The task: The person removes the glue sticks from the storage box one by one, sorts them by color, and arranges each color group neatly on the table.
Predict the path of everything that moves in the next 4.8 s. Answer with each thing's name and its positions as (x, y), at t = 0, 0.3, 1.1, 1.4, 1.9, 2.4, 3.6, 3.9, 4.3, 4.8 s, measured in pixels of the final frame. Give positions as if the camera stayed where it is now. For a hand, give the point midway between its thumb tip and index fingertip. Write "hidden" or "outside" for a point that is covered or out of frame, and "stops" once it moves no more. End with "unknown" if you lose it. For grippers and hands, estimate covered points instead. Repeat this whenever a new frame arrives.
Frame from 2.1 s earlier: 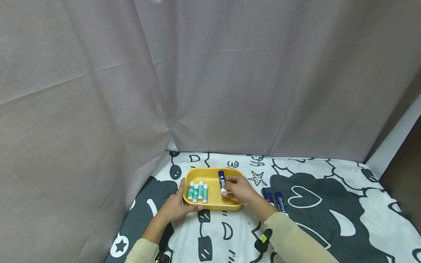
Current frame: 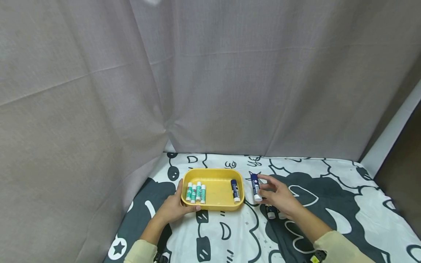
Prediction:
blue glue stick: (256, 187) (261, 189) (276, 192) (282, 195) (288, 200) (291, 202) (291, 204) stops
right hand: (264, 182) (269, 184) (283, 188) (288, 190) (294, 194) (297, 197) (297, 200) (295, 198) (293, 190) (274, 184)

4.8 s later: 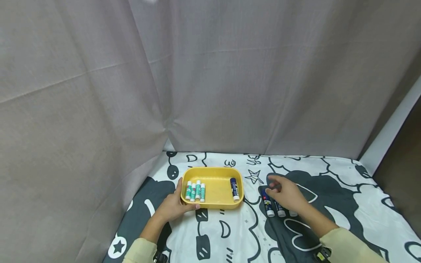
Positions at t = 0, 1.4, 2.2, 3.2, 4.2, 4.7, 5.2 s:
blue glue stick: (234, 188) (234, 188) (233, 185) hidden hidden (225, 182) (223, 184)
right hand: (274, 183) (242, 179) (236, 182) (232, 186) (232, 187) (232, 185) (230, 180)

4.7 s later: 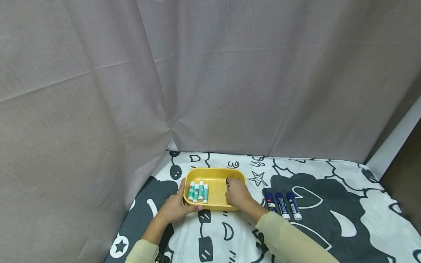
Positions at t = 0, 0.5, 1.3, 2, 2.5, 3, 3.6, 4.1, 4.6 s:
blue glue stick: (228, 183) (227, 186) (230, 185) (236, 183) (242, 182) (250, 183) (261, 184) (267, 185) (273, 187)
right hand: (235, 186) (233, 182) (238, 181) (244, 180) (250, 178) (258, 179) (268, 180) (275, 180) (280, 182)

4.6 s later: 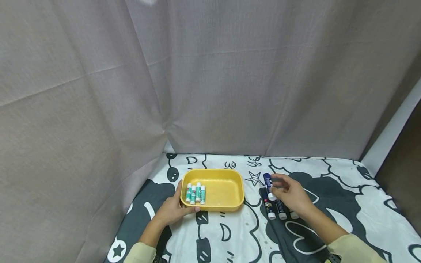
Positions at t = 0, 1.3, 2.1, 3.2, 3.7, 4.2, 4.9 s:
blue glue stick: (269, 186) (288, 192) (300, 199) (302, 204) stops
right hand: (276, 181) (296, 186) (308, 193) (309, 198) (307, 199) (308, 198) (302, 190)

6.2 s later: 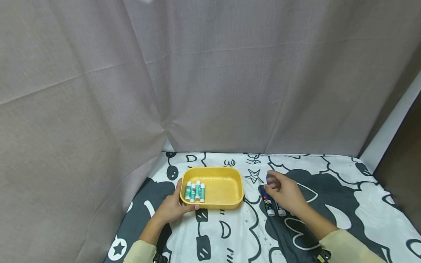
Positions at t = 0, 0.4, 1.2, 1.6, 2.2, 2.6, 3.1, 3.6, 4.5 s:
right hand: (272, 179) (263, 177) (243, 180) (235, 182) (227, 183) (223, 184) (216, 186) (213, 187) (211, 187)

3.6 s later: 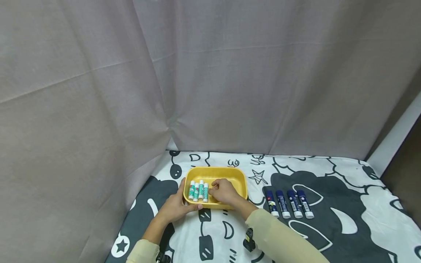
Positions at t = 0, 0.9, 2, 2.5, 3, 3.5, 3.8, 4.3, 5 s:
green and white glue stick: (206, 192) (205, 192) (205, 189) (211, 186) (219, 185) (224, 185) (229, 187) (239, 188) (253, 195)
right hand: (217, 187) (214, 187) (212, 185) (218, 182) (226, 180) (231, 180) (235, 180) (246, 182) (259, 189)

